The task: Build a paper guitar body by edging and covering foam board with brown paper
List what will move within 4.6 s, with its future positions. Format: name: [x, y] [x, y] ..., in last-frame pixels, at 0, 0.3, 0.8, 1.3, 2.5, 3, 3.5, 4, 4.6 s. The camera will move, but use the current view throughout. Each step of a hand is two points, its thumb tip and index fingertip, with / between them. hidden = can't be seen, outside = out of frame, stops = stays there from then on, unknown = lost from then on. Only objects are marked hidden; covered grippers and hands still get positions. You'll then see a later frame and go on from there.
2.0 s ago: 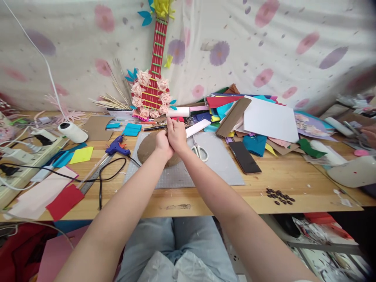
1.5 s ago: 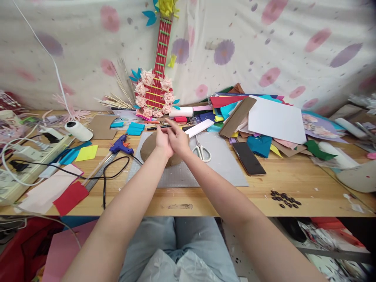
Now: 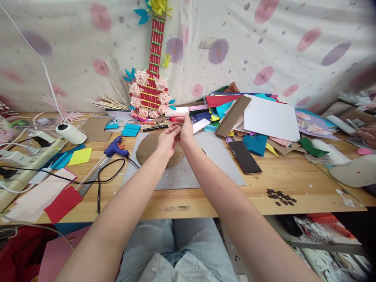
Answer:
brown paper offcut: [178, 133] [179, 131] [181, 129] [190, 124] hidden hidden hidden hidden hidden
left hand: [181, 126]/[178, 123] [175, 129]/[175, 127] [188, 127]/[185, 126] [192, 125]/[192, 120] [184, 133]/[184, 130] [166, 118]/[168, 123] [170, 127]/[172, 128] [185, 140]/[186, 141] [184, 131]/[185, 131]
right hand: [185, 112]/[173, 120] [174, 117]/[167, 129] [186, 117]/[182, 115] [189, 111]/[184, 109] [199, 135]/[200, 131] [198, 135]/[197, 134] [204, 133]/[203, 134] [202, 137]/[202, 138] [202, 135]/[202, 137]

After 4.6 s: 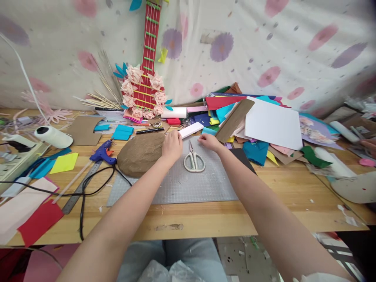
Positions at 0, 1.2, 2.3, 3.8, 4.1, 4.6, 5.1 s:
left hand: [180, 137]/[181, 138] [181, 144]/[181, 148] stops

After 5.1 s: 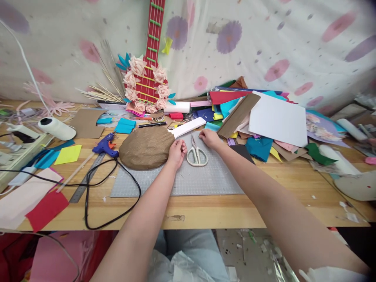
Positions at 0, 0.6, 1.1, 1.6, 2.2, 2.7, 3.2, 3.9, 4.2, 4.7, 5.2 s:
left hand: [183, 139]/[183, 142] [184, 138]/[182, 142] [184, 139]/[182, 143] [191, 139]/[189, 143] [178, 135]/[173, 140] [181, 143]/[184, 143] [183, 145]/[186, 144] [183, 146]/[181, 146] [183, 145]/[180, 145] [182, 146]/[181, 144] [180, 131]/[180, 134]
right hand: [200, 136]/[200, 136] [200, 136]/[200, 136] [201, 132]/[200, 132] [191, 145]/[188, 140] [208, 139]/[206, 135] [209, 139]/[207, 136] [214, 136]/[212, 133] [214, 136]/[212, 132] [213, 136]/[212, 132] [206, 133]/[206, 130] [183, 137]/[182, 135]

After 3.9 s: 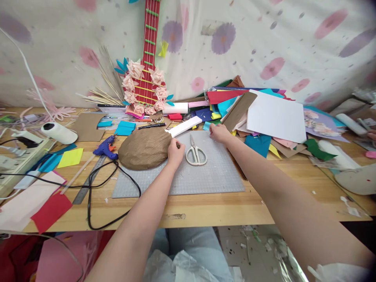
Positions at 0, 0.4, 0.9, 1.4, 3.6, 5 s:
left hand: [182, 146]/[180, 146] [181, 145]/[179, 145] [181, 146]/[180, 144] [178, 131]/[179, 135] [31, 185]/[4, 195] [152, 138]/[147, 147]
right hand: [212, 135]/[210, 131] [212, 135]/[211, 131] [204, 132]/[204, 129] [182, 137]/[180, 135] [195, 139]/[191, 138] [177, 143]/[176, 137]

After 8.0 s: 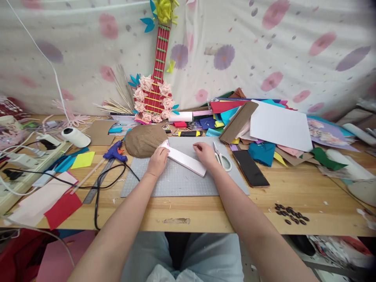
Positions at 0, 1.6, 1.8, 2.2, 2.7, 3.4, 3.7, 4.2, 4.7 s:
brown paper-covered guitar body with white neck: [150, 142] [146, 134] [145, 136] [142, 135] stops
rolled brown paper sheet: [239, 122] [237, 120] [231, 109] [186, 120] [190, 133] [179, 151] [180, 156] [177, 161] [177, 162]
left hand: [168, 153]/[171, 153] [161, 149]/[163, 148] [161, 149]/[163, 146] [160, 148]/[159, 156] [165, 140]/[163, 144] [175, 147]/[176, 145] [172, 156]/[171, 154] [174, 163]/[160, 161] [172, 164]/[160, 163]
right hand: [194, 147]/[192, 147] [223, 134]/[245, 120] [222, 123]/[241, 110] [200, 142]/[200, 136] [201, 145]/[195, 143] [184, 141]/[179, 144] [189, 145]/[189, 144] [187, 148]/[190, 146] [187, 147]/[189, 141]

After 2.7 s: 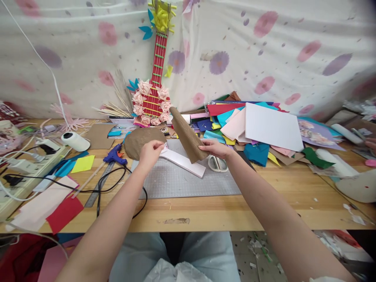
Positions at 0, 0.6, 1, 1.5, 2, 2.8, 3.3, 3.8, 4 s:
rolled brown paper sheet: [188, 137] [179, 155] [179, 159] [176, 164] [176, 164] [176, 171] [174, 177] stops
left hand: [164, 143]/[162, 147] [174, 150]/[175, 148] [171, 158]/[170, 156] [173, 165]/[159, 163] [172, 167]/[160, 165] [168, 166]/[165, 171] [164, 172]/[160, 168] [161, 175]/[153, 169] [162, 173]/[155, 168]
right hand: [199, 148]/[193, 145] [183, 144]/[177, 146] [187, 147]/[187, 146] [185, 150]/[188, 148] [186, 149]/[187, 144] [164, 160]/[163, 149] [160, 164]/[162, 148] [158, 166]/[159, 151] [168, 153]/[169, 139]

